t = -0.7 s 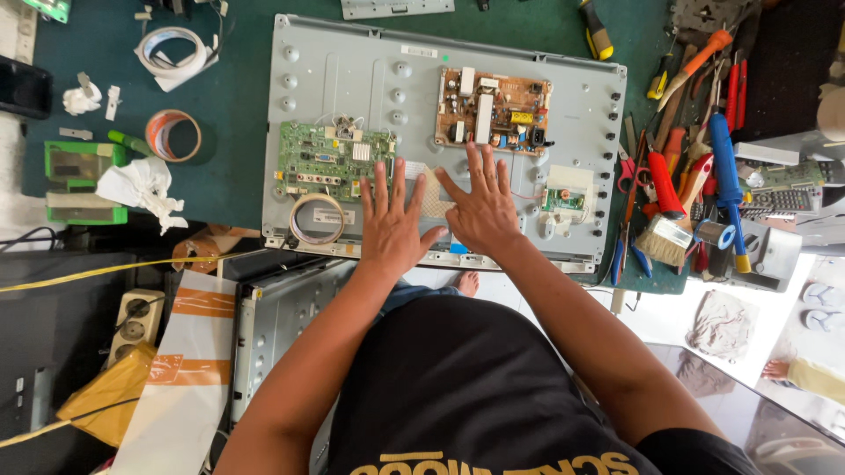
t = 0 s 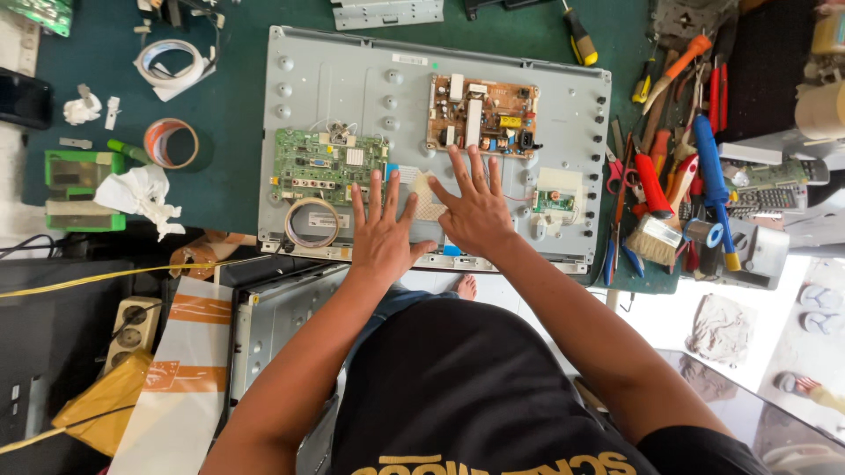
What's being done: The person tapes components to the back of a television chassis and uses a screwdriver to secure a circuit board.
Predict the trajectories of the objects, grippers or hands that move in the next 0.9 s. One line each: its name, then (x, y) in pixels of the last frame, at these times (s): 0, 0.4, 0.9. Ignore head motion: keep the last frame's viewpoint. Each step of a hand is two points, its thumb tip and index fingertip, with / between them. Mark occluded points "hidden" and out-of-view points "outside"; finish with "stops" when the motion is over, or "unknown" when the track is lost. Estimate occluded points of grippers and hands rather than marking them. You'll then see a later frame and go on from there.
left hand: (442, 248)/(415, 202) (447, 248)/(419, 206) (422, 288)/(409, 304)
right hand: (448, 214)/(429, 186) (469, 206)/(457, 182) (527, 320)/(525, 320)

